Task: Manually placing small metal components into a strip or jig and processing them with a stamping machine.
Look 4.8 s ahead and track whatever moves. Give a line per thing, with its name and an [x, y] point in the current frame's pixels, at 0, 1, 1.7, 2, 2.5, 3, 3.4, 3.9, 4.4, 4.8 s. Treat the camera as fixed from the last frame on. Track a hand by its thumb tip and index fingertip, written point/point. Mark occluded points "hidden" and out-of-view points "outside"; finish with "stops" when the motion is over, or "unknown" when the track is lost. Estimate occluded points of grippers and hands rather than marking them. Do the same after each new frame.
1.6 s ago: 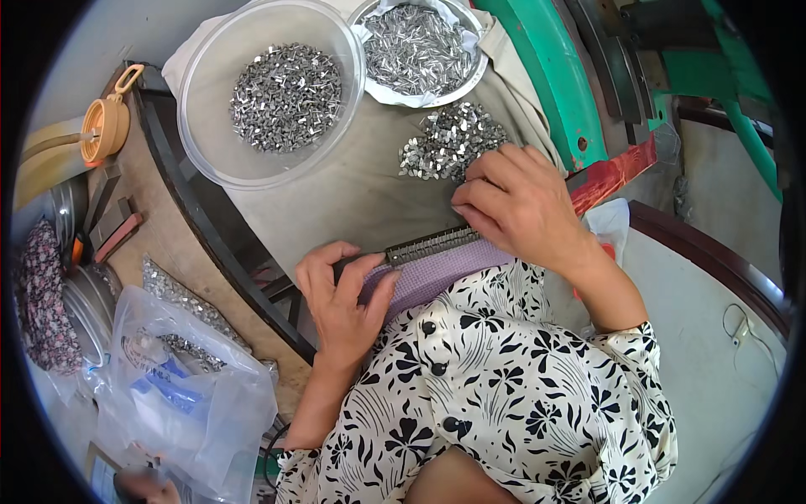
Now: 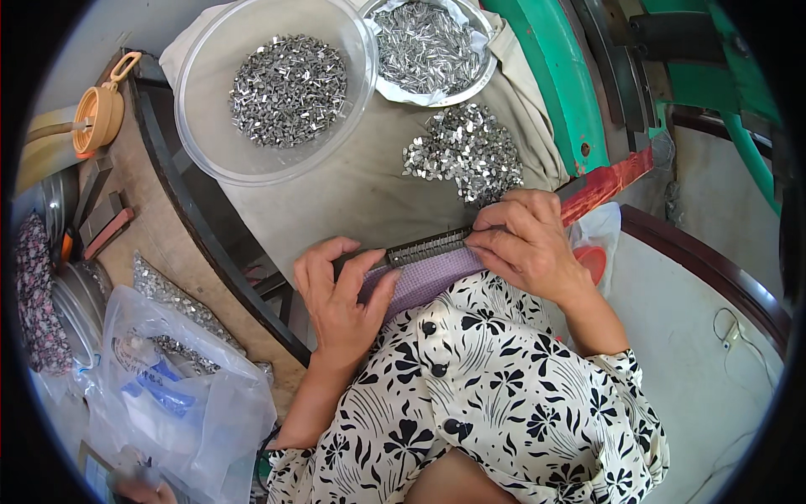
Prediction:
slotted dark metal jig bar: [428, 247] [425, 247] [431, 242] [428, 243] [429, 244] [429, 243] [429, 237] [426, 241] [430, 253] [415, 221]
flat dark metal cover bar: [569, 186] [569, 186] [563, 195] [562, 195] [557, 199] [559, 207] [499, 247] [435, 249] [439, 249] [425, 216]
left hand: [388, 278]/[375, 256] [381, 273]/[372, 254] [386, 259]/[370, 249] [388, 269]/[375, 251] [386, 271]/[379, 257] [389, 270]/[381, 255] [383, 264]/[371, 250] [389, 259]/[374, 262] [393, 277]/[382, 258] [363, 246]/[362, 222]
right hand: [478, 252]/[475, 240] [478, 253]/[469, 237] [592, 183]/[599, 175] [602, 181]/[609, 175] [567, 211]/[569, 185] [561, 221]/[568, 199] [515, 256]/[523, 231] [454, 257]/[449, 234] [476, 256]/[480, 232] [462, 225]/[463, 201]

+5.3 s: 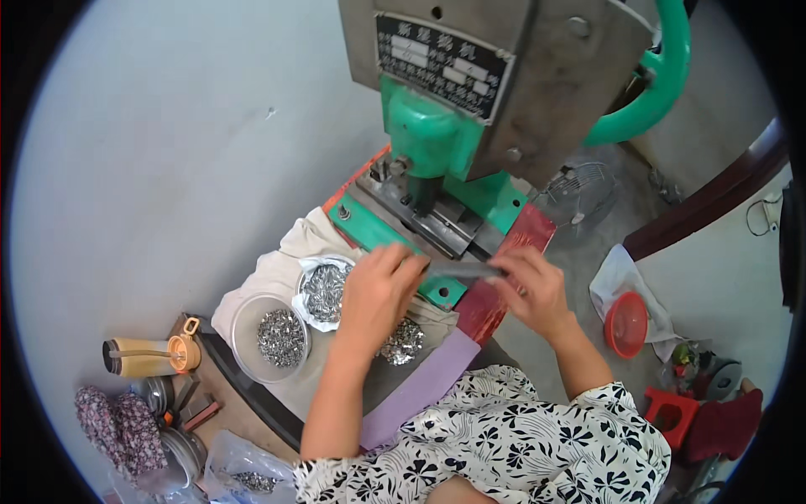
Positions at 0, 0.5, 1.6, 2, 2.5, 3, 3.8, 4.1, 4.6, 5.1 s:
slotted dark metal jig bar: [456, 271] [487, 257] [445, 234] [443, 235] [437, 235] [426, 224] [431, 221] [430, 224] [444, 237] [455, 230]
flat dark metal cover bar: [460, 267] [493, 258] [449, 228] [445, 229] [439, 229] [425, 219] [431, 216] [430, 219] [443, 232] [454, 227]
left hand: [416, 281]/[417, 268] [455, 246]/[457, 238] [472, 272]/[407, 212] [474, 258]/[397, 207] [450, 262]/[402, 215] [445, 235]/[398, 191] [444, 234]/[397, 190] [442, 235]/[395, 192] [456, 262]/[408, 217] [459, 266]/[407, 218]
right hand: [490, 284]/[493, 265] [510, 281]/[515, 267] [458, 205]/[457, 200] [654, 155]/[656, 136] [684, 62]/[665, 52] [720, 54]/[710, 43] [720, 71]/[718, 64] [670, 95]/[675, 84] [684, 56]/[678, 51] [479, 204]/[476, 199]

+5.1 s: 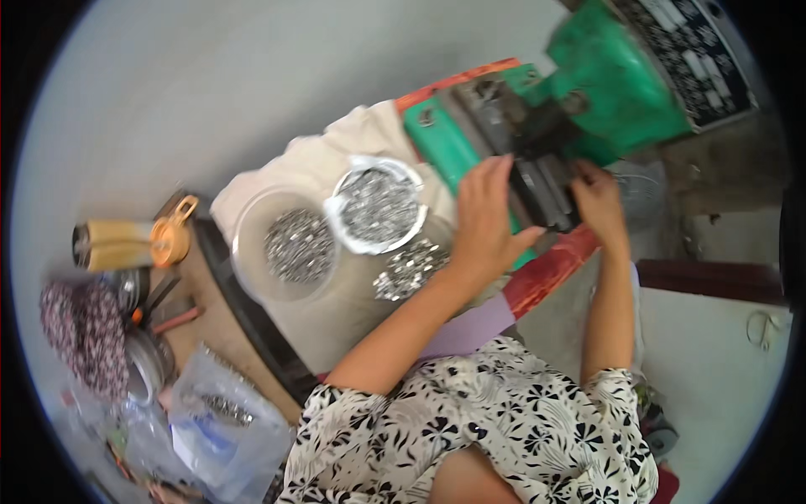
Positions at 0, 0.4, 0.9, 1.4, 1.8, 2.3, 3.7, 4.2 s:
slotted dark metal jig bar: [542, 192] [558, 189] [586, 270] [316, 234] [236, 218] [442, 359] [423, 355] [420, 353]
flat dark metal cover bar: [547, 189] [559, 189] [581, 272] [316, 228] [445, 278] [535, 271] [502, 279] [502, 279]
left hand: [533, 232]/[509, 157] [533, 265]/[525, 209] [531, 282]/[527, 243] [313, 255]/[302, 214] [246, 242]/[244, 216] [440, 354]/[440, 354] [417, 371]/[412, 356] [380, 306]/[375, 296]
right hand: [571, 175]/[566, 168] [568, 214]/[575, 216] [585, 302]/[591, 292] [351, 230]/[345, 203] [450, 278]/[447, 262] [552, 261]/[551, 259] [424, 329]/[425, 321] [425, 280]/[427, 272]

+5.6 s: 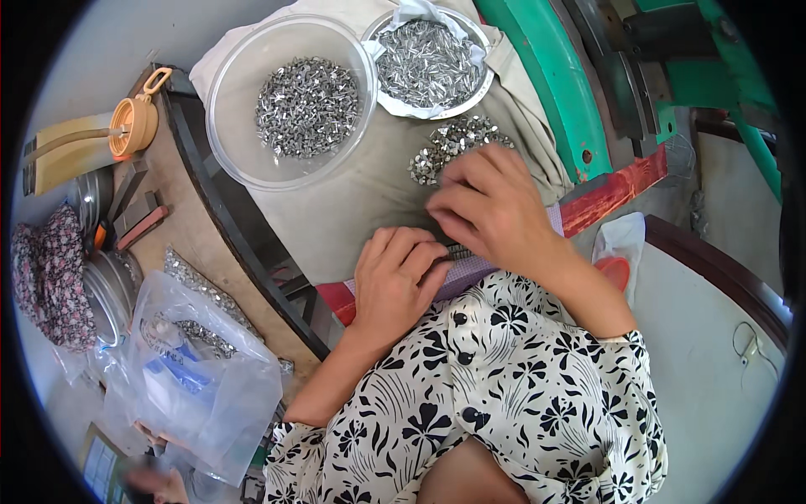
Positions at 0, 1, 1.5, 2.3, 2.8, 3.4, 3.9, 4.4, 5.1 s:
slotted dark metal jig bar: [456, 252] [464, 252] [464, 252] [464, 252] [464, 252] [458, 261] [459, 259] [444, 267] [449, 264]
left hand: [441, 266]/[438, 254] [415, 203]/[410, 186] [403, 233]/[397, 222] [420, 203]/[415, 192] [413, 261]/[410, 244] [432, 283]/[429, 264] [432, 278]/[433, 266] [436, 281]/[431, 259] [414, 218]/[409, 206]
right hand: [446, 218]/[445, 207] [477, 216]/[475, 203] [441, 212]/[439, 199] [469, 222]/[467, 210] [475, 227]/[475, 215] [464, 246]/[461, 237] [452, 220]/[453, 211] [459, 259]/[455, 250] [457, 225]/[457, 215]

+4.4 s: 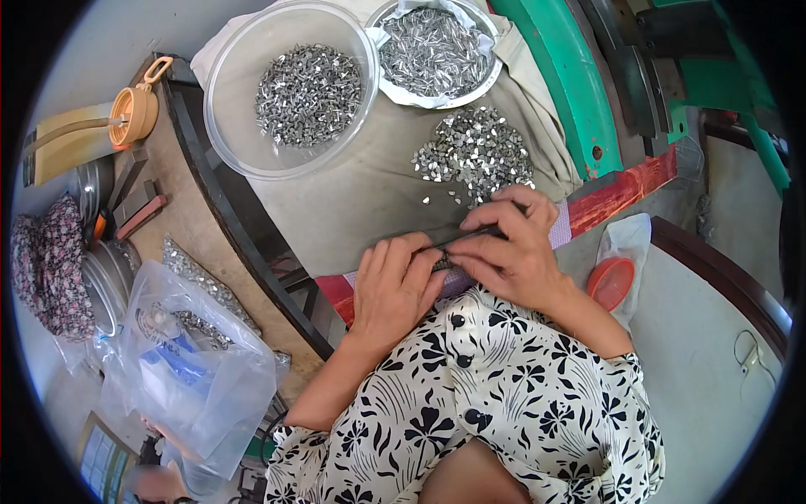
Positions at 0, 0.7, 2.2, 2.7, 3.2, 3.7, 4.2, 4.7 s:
slotted dark metal jig bar: [447, 261] [452, 258] [452, 258] [452, 258] [452, 258] [467, 253] stops
left hand: [438, 275]/[434, 253] [418, 209]/[414, 197] [421, 210]/[413, 202] [431, 207]/[426, 201] [428, 247]/[425, 241] [442, 269]/[442, 258] [441, 274]/[442, 251] [448, 274]/[444, 257]
right hand: [463, 254]/[459, 244] [462, 218]/[462, 208] [462, 226]/[462, 216] [470, 267]/[466, 262] [472, 210]/[466, 202] [466, 216]/[468, 206] [477, 225]/[478, 215] [474, 235]/[476, 228]

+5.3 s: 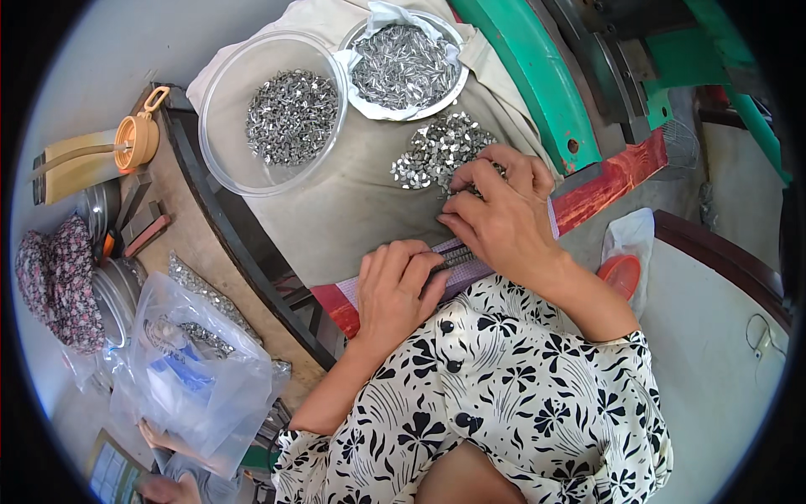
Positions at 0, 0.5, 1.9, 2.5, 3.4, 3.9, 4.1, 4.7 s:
left hand: [440, 276]/[435, 260] [446, 270]/[441, 261] [446, 270]/[441, 261] [448, 274]/[441, 257] [419, 249]/[417, 240] [439, 224]/[446, 213] [441, 222]/[442, 216] [435, 231]/[432, 223]
right hand: [449, 220]/[454, 212] [472, 262]/[463, 253] [456, 214]/[457, 206] [471, 262]/[468, 250] [476, 230]/[471, 225] [472, 260]/[478, 250] [474, 266]/[475, 258] [488, 264]/[489, 251]

